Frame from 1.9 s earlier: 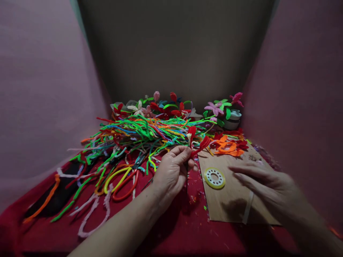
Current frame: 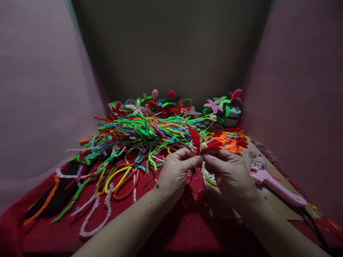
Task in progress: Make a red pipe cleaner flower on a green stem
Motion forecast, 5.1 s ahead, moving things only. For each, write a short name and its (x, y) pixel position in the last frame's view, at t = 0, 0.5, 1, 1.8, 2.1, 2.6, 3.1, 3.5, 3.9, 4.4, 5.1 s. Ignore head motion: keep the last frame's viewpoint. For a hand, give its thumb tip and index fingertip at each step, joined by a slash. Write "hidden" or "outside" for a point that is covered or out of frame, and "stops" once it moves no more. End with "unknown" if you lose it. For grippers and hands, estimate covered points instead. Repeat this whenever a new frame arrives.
red pipe cleaner flower on a thin stem: (201, 147) (201, 149) (204, 148) (207, 150) (207, 150) (206, 150) (188, 140) stops
left hand: (203, 159)/(199, 163) (205, 159)/(201, 166) (206, 161)/(204, 166) (210, 161)/(204, 165) (205, 158)/(202, 165) (207, 159)/(203, 165) (189, 144)/(189, 152) (189, 144)/(187, 151) (190, 145)/(188, 153) (191, 146)/(188, 152) (190, 146)/(194, 147)
right hand: (204, 157)/(203, 153) (204, 158)/(205, 157) (207, 158)/(209, 168) (205, 160)/(204, 159) (205, 159)/(207, 158) (204, 160)/(200, 156) (222, 133)/(223, 136) (222, 134)/(219, 134) (222, 133)/(217, 133) (221, 133)/(217, 134) (218, 129)/(217, 127)

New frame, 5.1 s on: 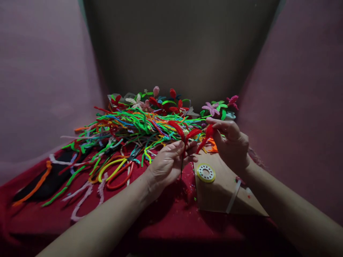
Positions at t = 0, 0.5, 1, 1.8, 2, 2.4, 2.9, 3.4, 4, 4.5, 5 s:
red pipe cleaner flower on a thin stem: (185, 138) (190, 140) (190, 140) (184, 136) (180, 135) (170, 126) (172, 129) stops
red pipe cleaner petal: (208, 134) (202, 141) (203, 144) (202, 142) (199, 140) (185, 130) (184, 133) stops
pink hot glue gun: (253, 177) (253, 177) (253, 177) (257, 176) (276, 165) (232, 136) (218, 143) stops
left hand: (187, 143)/(190, 144) (192, 145)/(194, 151) (191, 146)/(192, 154) (185, 141)/(180, 149) (181, 137)/(177, 146) (171, 131)/(169, 137) (173, 133)/(169, 140) stops
right hand: (214, 130)/(212, 128) (206, 143)/(203, 138) (208, 149)/(204, 139) (258, 184)/(258, 168) (274, 178)/(269, 170) (247, 148)/(228, 146) (224, 156)/(215, 153) (222, 155)/(214, 151) (221, 155)/(214, 154) stops

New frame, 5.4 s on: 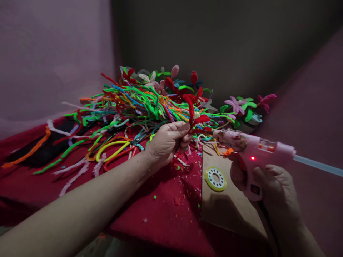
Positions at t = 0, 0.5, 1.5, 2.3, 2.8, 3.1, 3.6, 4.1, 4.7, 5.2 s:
red pipe cleaner flower on a thin stem: (192, 121) (193, 120) (188, 115) (208, 132) (214, 138) (218, 139) (217, 140) (220, 143) (221, 146) (225, 145)
red pipe cleaner petal: (207, 130) (207, 130) (205, 125) (237, 144) (258, 151) (243, 147) (234, 145) (238, 149) (237, 153) (244, 148)
pink hot glue gun: (254, 153) (255, 153) (262, 170) (286, 212) stops
left hand: (194, 126)/(184, 134) (194, 126)/(185, 134) (190, 123)/(183, 130) (212, 140)/(200, 147) (216, 145)/(212, 152) (213, 147)/(210, 156) (211, 146)/(209, 155) (214, 150)/(209, 159) (220, 156)/(209, 159) (223, 158)/(212, 159)
right hand: (250, 169)/(235, 163) (250, 168)/(233, 158) (253, 185)/(251, 171) (234, 171)/(226, 163) (232, 154)/(234, 155) (221, 157)/(222, 156) (214, 156)/(214, 155) (216, 157)/(220, 156) (218, 160)/(224, 158) (226, 163)/(228, 157)

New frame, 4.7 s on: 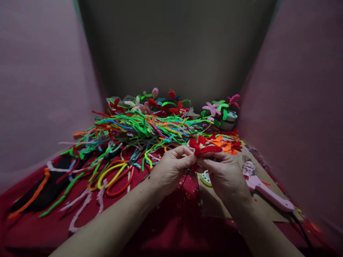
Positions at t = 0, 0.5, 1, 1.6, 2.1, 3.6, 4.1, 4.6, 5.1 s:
red pipe cleaner flower on a thin stem: (197, 148) (198, 146) (202, 148) (205, 148) (207, 150) (217, 165) (192, 139) (190, 138) (184, 136)
red pipe cleaner petal: (210, 150) (211, 145) (216, 160) (221, 151) (224, 150) (237, 171) (208, 133) (204, 133) (193, 126)
left hand: (198, 156)/(192, 160) (199, 156)/(193, 160) (196, 161)/(197, 166) (202, 160)/(204, 168) (206, 165)/(204, 179) (207, 175)/(203, 189) (194, 150)/(198, 153) (191, 148)/(193, 155) (188, 145)/(188, 149)
right hand: (197, 159)/(201, 156) (202, 159)/(202, 155) (196, 158)/(195, 156) (202, 157)/(201, 157) (205, 163)/(202, 163) (228, 144)/(223, 150) (221, 132)/(219, 133) (210, 133)/(212, 132) (218, 131)/(220, 131)

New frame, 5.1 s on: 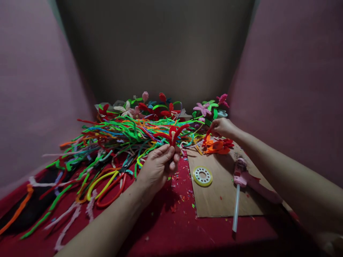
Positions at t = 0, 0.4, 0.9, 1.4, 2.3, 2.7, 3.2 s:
red pipe cleaner flower on a thin stem: (173, 139) (173, 140) (187, 151) (183, 147) (172, 140) (159, 133) (162, 136)
red pipe cleaner petal: (181, 129) (178, 128) (198, 143) (190, 137) (177, 129) (164, 121) (166, 124)
red pipe cleaner petal: (208, 133) (209, 136) (199, 156) (200, 151) (189, 142) (175, 134) (177, 136)
pink hot glue gun: (249, 181) (249, 181) (249, 181) (249, 181) (264, 165) (215, 150) (210, 156)
left hand: (177, 148)/(178, 152) (177, 149)/(179, 150) (190, 161)/(193, 167) (187, 158)/(187, 163) (176, 152)/(178, 152) (165, 144)/(166, 145) (167, 145)/(167, 146)
right hand: (210, 131)/(211, 130) (217, 133)/(220, 129) (206, 154)/(205, 146) (233, 157)/(230, 148) (257, 174)/(250, 164) (213, 159)/(208, 154) (208, 167)/(205, 157)

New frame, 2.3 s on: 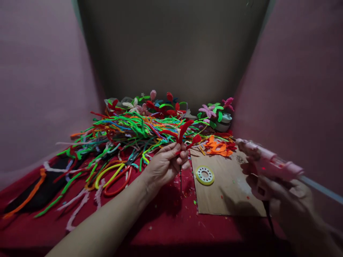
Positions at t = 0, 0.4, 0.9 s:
red pipe cleaner flower on a thin stem: (180, 136) (168, 130) (170, 132)
red pipe cleaner petal: (185, 127) (173, 118) (175, 121)
red pipe cleaner petal: (196, 140) (183, 131) (185, 133)
pink hot glue gun: (268, 165) (223, 147) (216, 153)
left hand: (182, 148)/(185, 148) (173, 141)/(174, 141) (174, 141)/(175, 142)
right hand: (259, 175)/(253, 166) (219, 157)/(214, 152) (212, 165)/(209, 155)

